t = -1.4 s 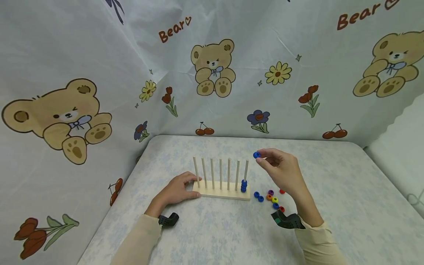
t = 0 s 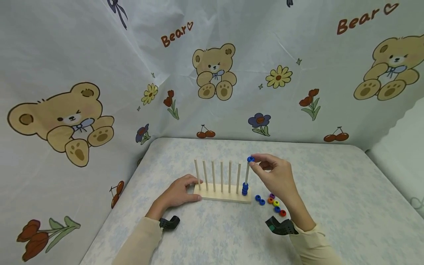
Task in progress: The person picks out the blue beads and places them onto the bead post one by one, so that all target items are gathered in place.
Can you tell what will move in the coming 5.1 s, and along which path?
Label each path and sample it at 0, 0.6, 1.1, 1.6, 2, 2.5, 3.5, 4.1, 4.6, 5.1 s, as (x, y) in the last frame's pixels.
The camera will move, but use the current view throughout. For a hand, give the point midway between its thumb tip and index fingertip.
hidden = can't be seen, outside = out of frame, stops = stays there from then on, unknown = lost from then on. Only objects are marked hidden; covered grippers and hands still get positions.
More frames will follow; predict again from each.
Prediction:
blue bead: (250, 159) (248, 161) (248, 162) (249, 163) (248, 164) (248, 165) (246, 182) stops
right hand: (254, 161) (252, 163) (251, 164) (251, 165) (251, 166) (251, 167) (251, 166) (254, 164) (260, 162) (272, 164)

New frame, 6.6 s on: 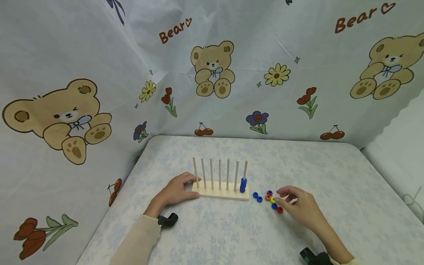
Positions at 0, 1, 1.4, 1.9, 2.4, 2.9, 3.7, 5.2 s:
blue bead: (274, 206) (274, 206) (274, 205) (274, 205) (274, 206) (274, 206) (275, 206) (269, 190)
right hand: (279, 197) (276, 204) (275, 207) (275, 207) (275, 208) (275, 208) (276, 208) (271, 192)

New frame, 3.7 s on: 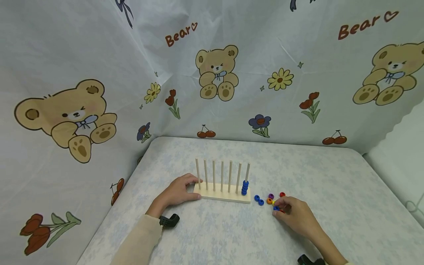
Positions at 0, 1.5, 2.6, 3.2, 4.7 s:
blue bead: (276, 208) (271, 192) (266, 181) (260, 175) (256, 159)
right hand: (277, 211) (273, 194) (268, 182) (263, 176) (258, 160)

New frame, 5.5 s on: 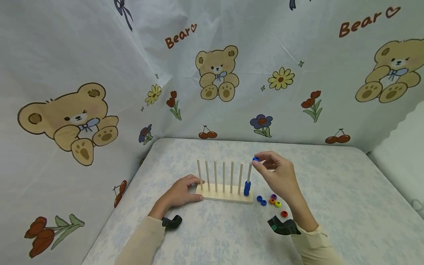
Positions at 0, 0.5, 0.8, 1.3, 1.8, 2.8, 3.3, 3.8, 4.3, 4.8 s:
blue bead: (255, 160) (252, 161) (252, 162) (251, 162) (251, 163) (251, 165) (250, 165) (248, 180) stops

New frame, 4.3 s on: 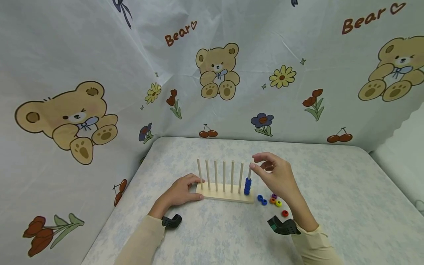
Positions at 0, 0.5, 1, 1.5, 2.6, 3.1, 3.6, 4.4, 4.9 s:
right hand: (255, 162) (258, 160) (263, 159) (265, 159) (273, 173) (271, 181) (269, 188) (269, 197) (267, 203)

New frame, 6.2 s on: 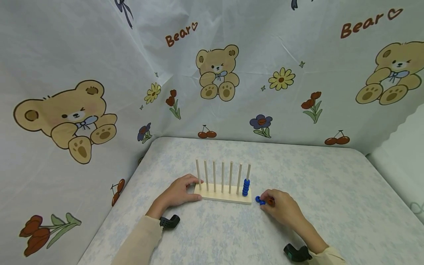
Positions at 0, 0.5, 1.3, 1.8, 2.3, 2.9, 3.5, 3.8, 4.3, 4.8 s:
blue bead: (262, 202) (262, 201) (263, 201) (264, 198) (265, 191) (264, 180) (264, 172) (263, 169) (261, 162) (258, 160)
right hand: (264, 206) (264, 205) (264, 205) (266, 201) (267, 194) (267, 182) (267, 175) (267, 171) (264, 165) (263, 162)

